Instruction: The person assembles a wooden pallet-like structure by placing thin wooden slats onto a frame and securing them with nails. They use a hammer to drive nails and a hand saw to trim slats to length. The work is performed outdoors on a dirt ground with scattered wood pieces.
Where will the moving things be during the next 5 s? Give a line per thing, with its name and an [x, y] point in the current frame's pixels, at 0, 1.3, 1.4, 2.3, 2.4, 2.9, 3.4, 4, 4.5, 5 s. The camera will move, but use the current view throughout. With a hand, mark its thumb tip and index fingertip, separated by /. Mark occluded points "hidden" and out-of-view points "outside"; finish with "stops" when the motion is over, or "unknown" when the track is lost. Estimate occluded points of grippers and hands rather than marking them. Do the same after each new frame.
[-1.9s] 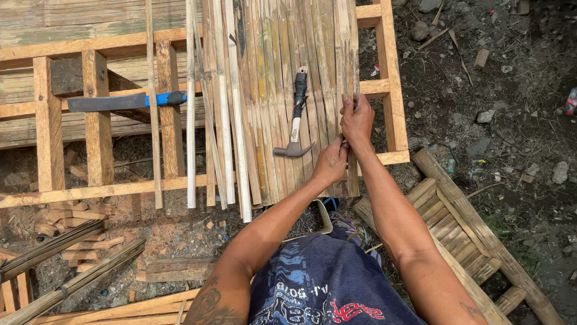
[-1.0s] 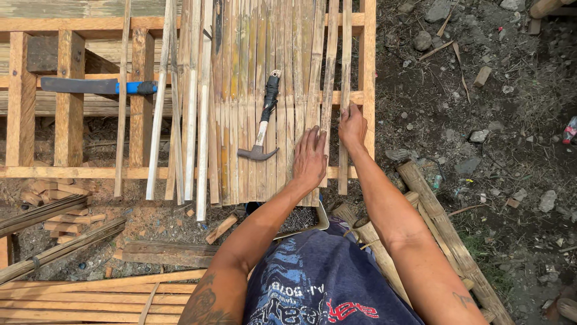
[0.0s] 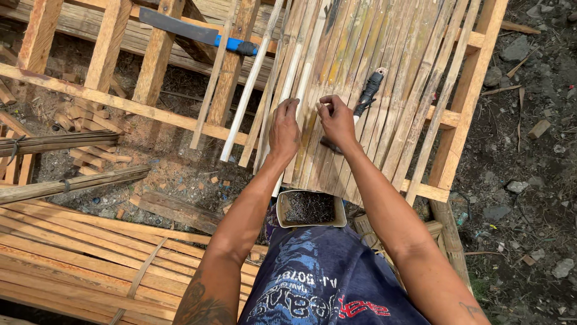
pale bamboo slat: [443, 101] [443, 101] [443, 101] [460, 112] [457, 113] [444, 100] stops
mottled bamboo slat: [428, 95] [428, 95] [428, 95] [428, 95] [437, 111] [434, 100] stops
weathered bamboo slat: [302, 95] [399, 111] [414, 112] [426, 99] stops
bamboo slat with white face: [287, 88] [287, 88] [287, 88] [287, 88] [287, 88] [287, 88] [281, 78] [279, 79] [282, 72] [282, 72]
long pale bamboo slat: [305, 93] [305, 93] [305, 93] [305, 93] [305, 93] [299, 95] [295, 92] [295, 92] [293, 85] [332, 80]
left hand: [290, 120]/[296, 100] [345, 132]/[353, 113] [372, 140]/[381, 123] [406, 161]/[410, 151] [401, 159]/[406, 150] [313, 113]/[315, 101] [273, 109]/[271, 96] [272, 101]/[271, 94] [282, 107]/[286, 96] [322, 113]/[322, 101]
right hand: [318, 105]/[323, 100] [395, 109]/[410, 102] [411, 111]/[427, 103] [445, 121]/[456, 111] [441, 122]/[455, 112] [325, 106]/[326, 99] [299, 105]/[309, 98] [295, 95]/[303, 89] [292, 76]/[298, 74] [329, 66]/[346, 56]

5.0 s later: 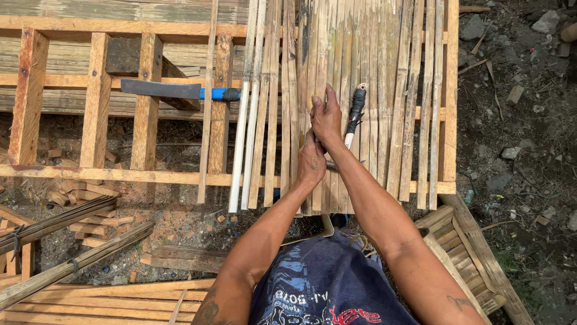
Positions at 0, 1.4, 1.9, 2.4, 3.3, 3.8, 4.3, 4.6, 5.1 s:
bamboo slat with white face: [243, 104] [243, 104] [243, 104] [240, 113] [244, 104] [237, 114] [223, 114] [220, 103] [217, 107]
thin bamboo slat with white face: [253, 104] [253, 104] [253, 104] [253, 104] [253, 104] [242, 113] [228, 113] [224, 107] [267, 101]
long pale bamboo slat: [320, 104] hidden [285, 110] stops
left hand: [317, 137]/[315, 125] [318, 142]/[313, 121] [320, 147]/[316, 138] [245, 136]/[230, 118] [243, 126]/[247, 126] [238, 132]/[244, 134] [232, 127]/[232, 125] [237, 143]/[220, 121] [283, 115]/[276, 99]
right hand: [314, 92]/[327, 78] [362, 132]/[371, 106] [318, 116]/[324, 102] [307, 116]/[309, 114] [304, 124]/[304, 122] [304, 126]/[303, 123] [304, 126]/[303, 123] [304, 126]/[303, 124] [309, 110]/[308, 111]

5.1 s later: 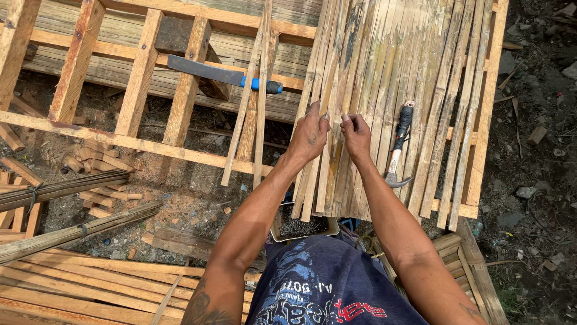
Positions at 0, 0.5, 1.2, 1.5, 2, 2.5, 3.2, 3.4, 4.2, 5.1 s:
bamboo slat with white face: [262, 93] [262, 93] [262, 93] [262, 93] [260, 105] [301, 112] [392, 110] [390, 107] [377, 104] hidden
thin bamboo slat with white face: [316, 99] [366, 119] [373, 116] [365, 115] hidden hidden hidden hidden hidden hidden
left hand: [327, 115]/[320, 100] [364, 141]/[361, 146] [351, 163]/[346, 139] [348, 167]/[347, 144] [277, 137]/[260, 117] [310, 140]/[297, 123] [391, 147]/[377, 124] [382, 160]/[371, 138] [356, 165]/[351, 136] [314, 145]/[310, 125]
right hand: [345, 116]/[343, 117] [364, 96]/[362, 90] [369, 89]/[380, 82] [362, 90]/[371, 85] [317, 89]/[317, 87] [295, 93]/[298, 75] [383, 94]/[387, 85] [381, 100]/[390, 90] [371, 99]/[379, 91] [364, 106]/[374, 95]

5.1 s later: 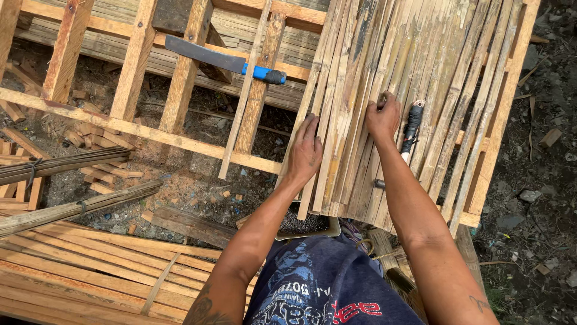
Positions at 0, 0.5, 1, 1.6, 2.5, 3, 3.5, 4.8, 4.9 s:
claw hammer with black taped handle: [407, 146] [407, 146] [407, 146] [407, 146] [407, 143] [362, 123] [208, 132] [203, 138] [203, 138]
narrow tan bamboo slat: [245, 89] [303, 90] [387, 113] [380, 111] hidden hidden hidden hidden hidden
left hand: [316, 142]/[314, 121] [302, 127]/[296, 123] [375, 150]/[371, 130] [366, 187]/[370, 164] [360, 183]/[368, 169] [359, 171]/[357, 155] [245, 140]/[243, 136] [311, 164]/[318, 145] [310, 165]/[315, 143]
right hand: [373, 103]/[385, 92] [307, 85]/[316, 75] [392, 91]/[408, 75] [383, 108]/[388, 99] [398, 144]/[420, 130] [356, 133]/[372, 109] [230, 147]/[227, 135] [324, 147]/[341, 132] [323, 148]/[342, 133]

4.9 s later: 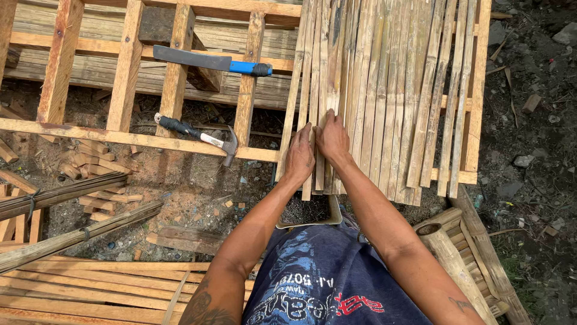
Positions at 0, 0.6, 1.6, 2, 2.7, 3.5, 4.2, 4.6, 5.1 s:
bamboo slat with white face: [305, 92] [305, 92] [305, 92] [305, 92] [305, 92] [303, 90] [332, 86] [347, 92] [373, 95]
long pale bamboo slat: [315, 99] [315, 99] [315, 99] [315, 99] [315, 99] [315, 99] [375, 96] [389, 98] [396, 92]
left hand: [307, 146]/[309, 123] [344, 139]/[348, 123] [350, 150]/[343, 125] [352, 150]/[345, 126] [352, 146]/[345, 124] [302, 133]/[296, 113] [337, 112]/[324, 105] [354, 129]/[338, 119] [379, 133]/[365, 124]
right hand: [316, 129]/[333, 112] [357, 108]/[371, 93] [365, 121]/[376, 106] [370, 120]/[382, 107] [374, 120]/[385, 106] [308, 125]/[319, 111] [370, 101]/[383, 89] [386, 99]/[398, 90] [394, 88]/[399, 79]

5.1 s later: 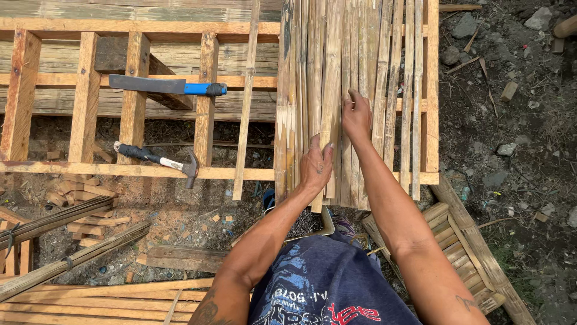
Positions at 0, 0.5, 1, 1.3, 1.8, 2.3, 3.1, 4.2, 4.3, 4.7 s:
claw hammer with black taped handle: [159, 160] [159, 160] [159, 160] [159, 160] [159, 160] [159, 160] [202, 127] [455, 113] [476, 105] [559, 68]
tan bamboo slat: [247, 99] [247, 99] [253, 102] [307, 105] [315, 108] hidden hidden hidden hidden hidden
left hand: [331, 144]/[319, 135] [331, 147]/[329, 132] [256, 137]/[246, 134] [313, 140]/[300, 132] [360, 161]/[351, 141] [263, 154]/[260, 145] [240, 155]/[227, 143] [477, 118]/[459, 100] [495, 106]/[480, 89] [561, 71]/[548, 59]
right hand: [347, 97]/[351, 86] [346, 104]/[354, 91] [340, 106]/[354, 88] [320, 81]/[330, 66] [359, 101]/[370, 87] [309, 109]/[308, 95] [258, 145]/[254, 116] [437, 125]/[438, 119] [456, 116]/[458, 109] [547, 83]/[543, 79]

